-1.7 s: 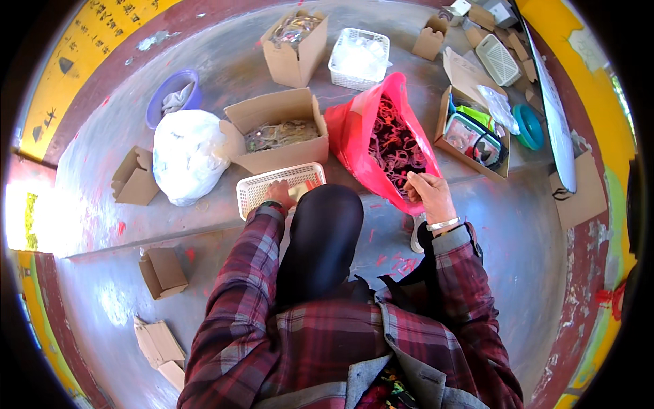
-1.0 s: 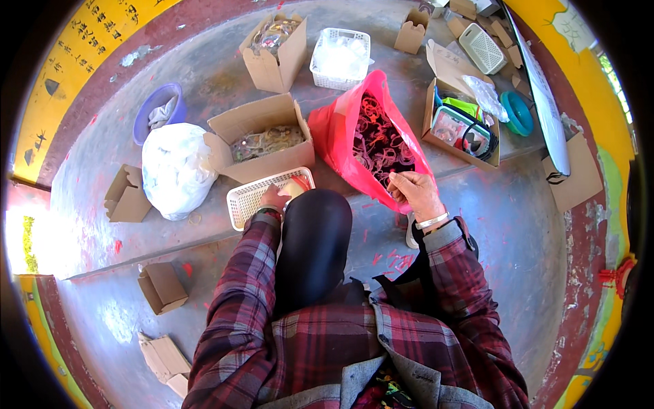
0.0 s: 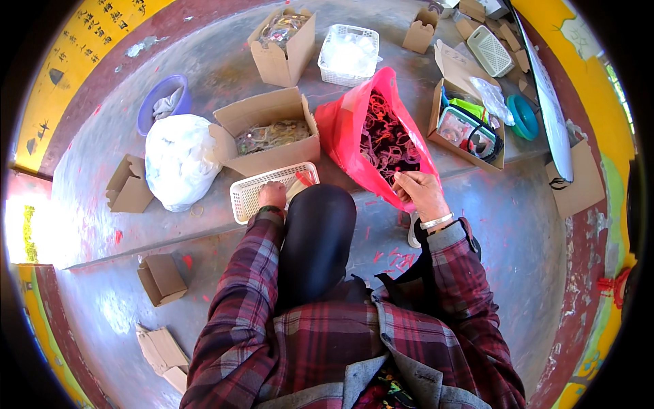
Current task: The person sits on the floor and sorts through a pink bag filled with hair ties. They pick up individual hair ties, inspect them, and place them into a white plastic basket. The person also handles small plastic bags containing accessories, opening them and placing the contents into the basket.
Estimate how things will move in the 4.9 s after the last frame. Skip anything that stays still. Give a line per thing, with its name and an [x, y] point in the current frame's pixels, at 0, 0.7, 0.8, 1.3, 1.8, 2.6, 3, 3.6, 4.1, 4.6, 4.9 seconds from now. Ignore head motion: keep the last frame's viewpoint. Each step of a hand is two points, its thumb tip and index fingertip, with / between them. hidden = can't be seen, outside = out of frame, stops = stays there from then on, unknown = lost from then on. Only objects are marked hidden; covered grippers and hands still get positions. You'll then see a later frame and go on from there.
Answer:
small clear plastic pouch: hidden [298, 185] [297, 184] [296, 183] [302, 178] [381, 144] [386, 144] [382, 148] [388, 146] stops
left hand: [284, 187]/[282, 188] [288, 188]/[287, 186] [287, 188]/[287, 186] [286, 188]/[285, 189] [289, 179]/[290, 178] [381, 161]/[383, 162] [384, 155]/[385, 152] [386, 156]/[387, 157] [388, 155]/[391, 153] stops
right hand: [398, 174]/[396, 189] [398, 176]/[396, 190] [398, 176]/[395, 190] [396, 177]/[395, 192] [395, 179]/[393, 193] [395, 162]/[389, 161] [392, 167]/[388, 168] [392, 167]/[387, 170] [394, 166]/[392, 168] stops

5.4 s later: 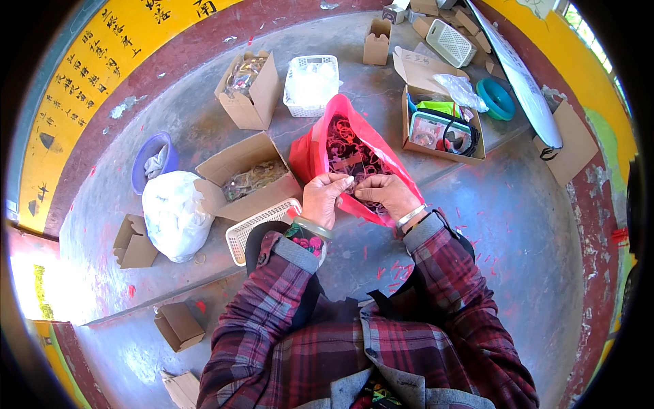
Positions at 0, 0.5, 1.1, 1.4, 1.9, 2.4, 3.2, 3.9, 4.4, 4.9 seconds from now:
small clear plastic pouch: [352, 171] [352, 172] [351, 179] [369, 179] [355, 179] [357, 178] [351, 179] [353, 175] [357, 175] [361, 177]
left hand: [347, 178]/[347, 179] [348, 178]/[343, 181] [360, 192]/[356, 181] [362, 192]/[356, 178] [349, 184]/[350, 181] [354, 185]/[355, 182] [352, 187]/[350, 187] [359, 187]/[354, 189] [351, 183]/[354, 185] [352, 185]/[351, 187]
right hand: [359, 192]/[358, 192] [362, 182]/[362, 179] [361, 178]/[350, 182] [371, 178]/[363, 175] [362, 194]/[358, 192] [363, 196]/[363, 193] [360, 196]/[361, 193] [363, 192]/[364, 192] [370, 187]/[368, 184] [377, 180]/[377, 171]

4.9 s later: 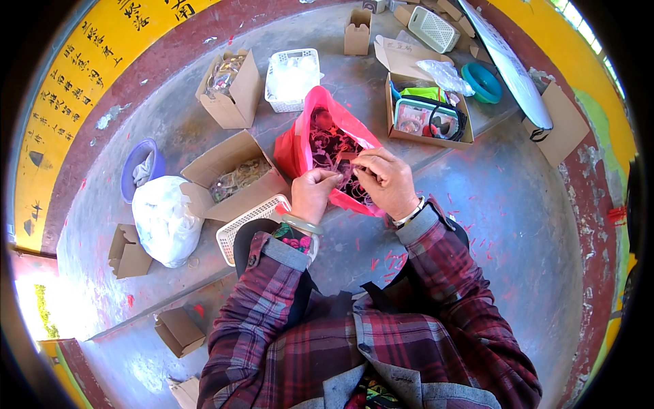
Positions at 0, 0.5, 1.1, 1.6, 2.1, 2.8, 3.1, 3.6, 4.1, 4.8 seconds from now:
small clear plastic pouch: [344, 168] [345, 185] [350, 196] [344, 191] [339, 186] [318, 178] stops
thin pink hair tie: [353, 179] [351, 184] [351, 196] [345, 192] [340, 187] [324, 178] stops
left hand: [337, 177]/[336, 178] [349, 189]/[348, 180] [360, 213]/[364, 200] [348, 199]/[348, 184] [342, 187]/[347, 178] [324, 176]/[330, 174] [309, 170]/[317, 167] [307, 173]/[316, 170] [311, 174]/[321, 172] [310, 174]/[321, 173]
right hand: [361, 170]/[360, 161] [360, 178]/[362, 177] [360, 203]/[356, 199] [355, 193]/[350, 189] [354, 187]/[349, 184] [341, 196]/[323, 173] [370, 155]/[361, 147] [378, 154]/[372, 151] [357, 188]/[365, 185] [366, 130]/[363, 120]

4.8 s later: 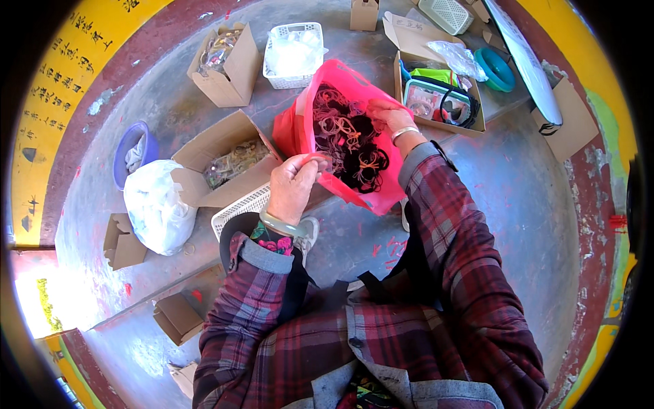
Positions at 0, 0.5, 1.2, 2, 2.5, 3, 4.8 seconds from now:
small clear plastic pouch: [320, 163] [320, 163] [320, 164] [321, 163] [318, 163] [318, 161] [321, 180]
left hand: [312, 162]/[323, 160] [312, 163]/[322, 160] [311, 162]/[322, 161] [313, 163]/[322, 161] [311, 162]/[321, 160] [309, 161]/[320, 159] [326, 197]/[324, 196]
right hand: [372, 111]/[369, 101] [345, 147]/[341, 144] [377, 117]/[370, 115] [364, 127]/[365, 124] [382, 142]/[371, 145] [367, 152]/[375, 148] [362, 132]/[358, 121]

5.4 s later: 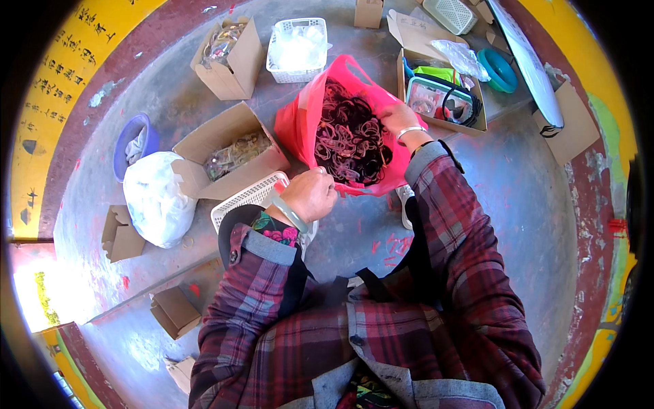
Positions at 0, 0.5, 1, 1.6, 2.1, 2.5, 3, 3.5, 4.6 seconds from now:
small clear plastic pouch: [323, 173] [322, 174] [322, 175] [323, 175] [323, 173] [327, 173] [349, 153] [338, 155] [350, 157]
hair tie with pale square charm: hidden hidden hidden hidden [354, 141] [370, 114] [379, 133] [367, 143] [356, 161]
left hand: [329, 189]/[327, 189] [330, 192]/[327, 192] [330, 193]/[326, 193] [331, 194]/[326, 195] [331, 191]/[328, 190] [334, 186]/[335, 182] [338, 152]/[352, 153] [336, 151]/[345, 152] [349, 159]/[359, 162]
right hand: [382, 118]/[377, 115] [353, 163]/[346, 163] [360, 162]/[350, 157] [346, 164]/[344, 162] [355, 146]/[354, 140] [385, 109]/[383, 114] [396, 118]/[385, 129] [378, 125]/[374, 131] [365, 156]/[362, 156]

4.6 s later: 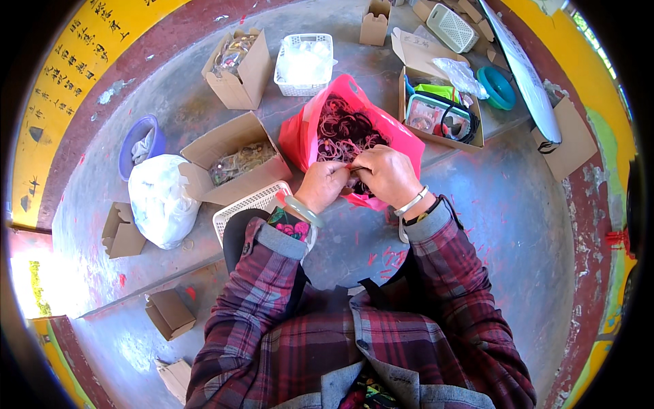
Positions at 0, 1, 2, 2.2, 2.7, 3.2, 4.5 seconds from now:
small clear plastic pouch: [347, 169] [354, 167] [357, 171] [357, 171] [350, 159] [347, 159] [356, 150]
hair tie with pale square charm: [354, 172] [365, 162] [361, 170] [361, 170] [357, 158] [352, 161] [359, 157]
left hand: [347, 170]/[356, 174] [357, 175]/[362, 170] [361, 179]/[366, 171] [362, 180]/[367, 172] [344, 159]/[351, 156] [343, 159]/[352, 155] [352, 160]/[358, 151]
right hand: [362, 168]/[359, 168] [366, 167]/[363, 154] [368, 166]/[369, 166] [368, 168]/[366, 168] [375, 158]/[366, 148] [363, 163]/[361, 155] [370, 159]/[370, 156]

